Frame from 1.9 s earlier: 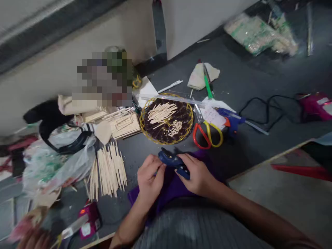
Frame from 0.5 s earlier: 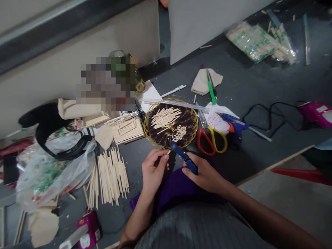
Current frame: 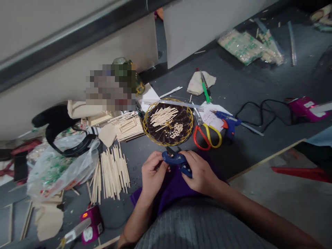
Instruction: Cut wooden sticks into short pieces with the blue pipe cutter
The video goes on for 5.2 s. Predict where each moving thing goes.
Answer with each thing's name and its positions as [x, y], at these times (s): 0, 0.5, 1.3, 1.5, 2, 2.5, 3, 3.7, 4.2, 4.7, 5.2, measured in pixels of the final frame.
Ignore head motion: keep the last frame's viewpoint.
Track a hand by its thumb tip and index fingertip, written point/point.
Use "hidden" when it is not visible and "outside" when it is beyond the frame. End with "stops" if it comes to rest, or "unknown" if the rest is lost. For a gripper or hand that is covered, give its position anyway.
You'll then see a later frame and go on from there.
blue pipe cutter: [177, 160] [178, 161] [175, 151] [174, 151] [174, 150] [186, 146] [193, 145] [194, 148] [192, 149] [183, 157] [189, 141]
short wooden stick: [168, 166] [167, 158] [166, 148] [165, 148] [165, 146] [156, 138] [162, 133] [170, 127] [168, 144] [166, 149] [170, 153]
left hand: [169, 160]/[172, 163] [170, 162]/[173, 168] [169, 146]/[168, 150] [168, 145]/[167, 151] [167, 145]/[168, 148] [157, 137]/[159, 138] [170, 117]/[171, 119] [171, 128]/[172, 129] [167, 148]/[170, 148] [165, 151]/[168, 151] [168, 155]/[169, 156]
right hand: [185, 170]/[177, 155] [185, 172]/[178, 155] [179, 158]/[179, 157] [179, 159]/[178, 157] [178, 157]/[178, 156] [181, 156]/[181, 153] [186, 157]/[186, 151] [185, 162]/[186, 155] [186, 162]/[185, 154] [182, 166]/[178, 158] [179, 156]/[178, 150]

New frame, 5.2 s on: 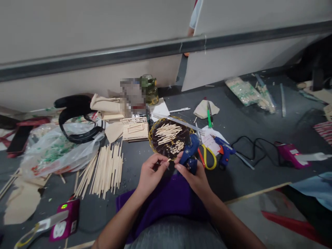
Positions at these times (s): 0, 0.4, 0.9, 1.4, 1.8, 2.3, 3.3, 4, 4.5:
blue pipe cutter: [190, 154] [187, 153] [186, 156] [205, 166] [197, 179] [174, 168] [172, 168] [174, 165] [174, 170]
short wooden stick: [171, 160] [172, 165] [174, 168] [170, 164] [169, 160] [163, 161] hidden hidden hidden
left hand: [168, 161]/[169, 163] [170, 166]/[172, 168] [173, 169]/[176, 172] [173, 167]/[172, 165] [171, 162]/[170, 162] [168, 161]/[170, 164] [167, 160]/[166, 171] [169, 158]/[171, 162] [169, 166]/[171, 173]
right hand: [178, 164]/[178, 159] [174, 164]/[176, 159] [176, 167]/[176, 163] [203, 177]/[199, 173] [199, 187]/[192, 173] [180, 178]/[176, 165] [178, 179]/[174, 166] [178, 173]/[177, 168] [179, 182]/[176, 170]

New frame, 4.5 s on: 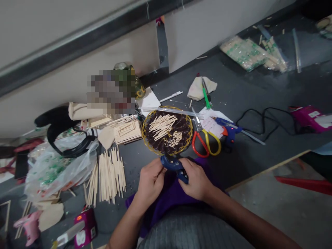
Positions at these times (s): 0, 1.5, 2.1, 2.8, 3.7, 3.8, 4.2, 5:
blue pipe cutter: [175, 166] [175, 167] [177, 169] [174, 159] [182, 163] [182, 164] [177, 169] [176, 169]
short wooden stick: hidden hidden hidden hidden [164, 160] [164, 161] [163, 170] hidden
left hand: [166, 166]/[170, 173] [168, 164]/[163, 172] [171, 170]/[162, 174] [167, 153]/[165, 163] [164, 161]/[165, 169] [165, 163]/[166, 169] [166, 170]/[168, 173] [169, 168]/[169, 174]
right hand: [182, 177]/[176, 166] [181, 176]/[176, 167] [183, 180]/[178, 171] [177, 168]/[178, 168] [181, 172]/[179, 168] [182, 173]/[179, 169] [183, 181]/[176, 168] [183, 180]/[176, 167]

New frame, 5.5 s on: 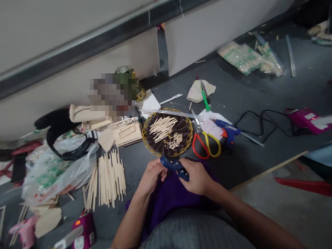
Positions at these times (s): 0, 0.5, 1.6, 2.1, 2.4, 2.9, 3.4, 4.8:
blue pipe cutter: [175, 166] [175, 159] [175, 163] [173, 161] [173, 161] [183, 155] [187, 150] [178, 184]
short wooden stick: hidden hidden hidden hidden hidden [165, 158] [175, 171] [170, 178]
left hand: [168, 164]/[164, 172] [166, 156]/[168, 161] [169, 159]/[171, 161] [165, 155]/[168, 161] [165, 156]/[168, 162] [163, 158]/[166, 165] [172, 172]/[175, 171] [172, 182]/[172, 174]
right hand: [181, 174]/[178, 169] [180, 169]/[178, 167] [177, 171]/[178, 173] [175, 169]/[176, 170] [175, 167]/[177, 170] [177, 167]/[179, 166] [175, 168]/[178, 163] [178, 208]/[170, 197]

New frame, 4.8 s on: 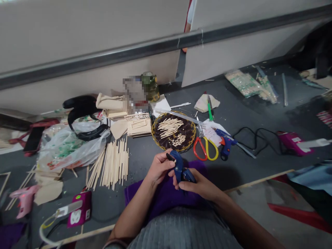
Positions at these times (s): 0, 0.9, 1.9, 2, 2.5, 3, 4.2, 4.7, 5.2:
blue pipe cutter: [179, 168] [178, 177] [176, 180] [177, 182] [180, 183] [180, 175] [178, 178] [169, 176] [171, 176]
left hand: [176, 164]/[176, 161] [174, 174]/[178, 170] [169, 165]/[176, 168] [169, 166]/[176, 169] [172, 165]/[178, 165] [174, 164]/[179, 161] [169, 124]/[181, 132] [164, 126]/[171, 130] [155, 132]/[155, 131]
right hand: [178, 185]/[171, 179] [181, 181]/[181, 180] [179, 180]/[179, 177] [180, 182]/[178, 179] [181, 180]/[181, 178] [177, 174]/[180, 177] [183, 185]/[179, 169] [173, 187]/[174, 167] [188, 131]/[186, 133]

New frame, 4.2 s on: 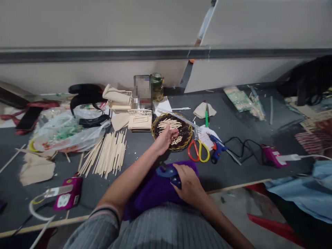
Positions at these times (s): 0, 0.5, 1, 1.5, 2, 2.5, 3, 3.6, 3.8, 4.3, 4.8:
blue pipe cutter: [170, 174] [162, 172] stops
left hand: [170, 122]/[180, 131] [166, 122]/[171, 127] [156, 127]/[156, 126] [158, 131]/[160, 131] stops
right hand: [174, 180]/[173, 165] [165, 182]/[168, 163] [186, 131]/[183, 133] [174, 131]/[175, 132] [176, 132]/[176, 133] [174, 132]/[175, 133] [176, 134]/[174, 135] [171, 130]/[172, 132] [172, 122]/[173, 124] [167, 131]/[168, 132] [166, 130]/[167, 131]

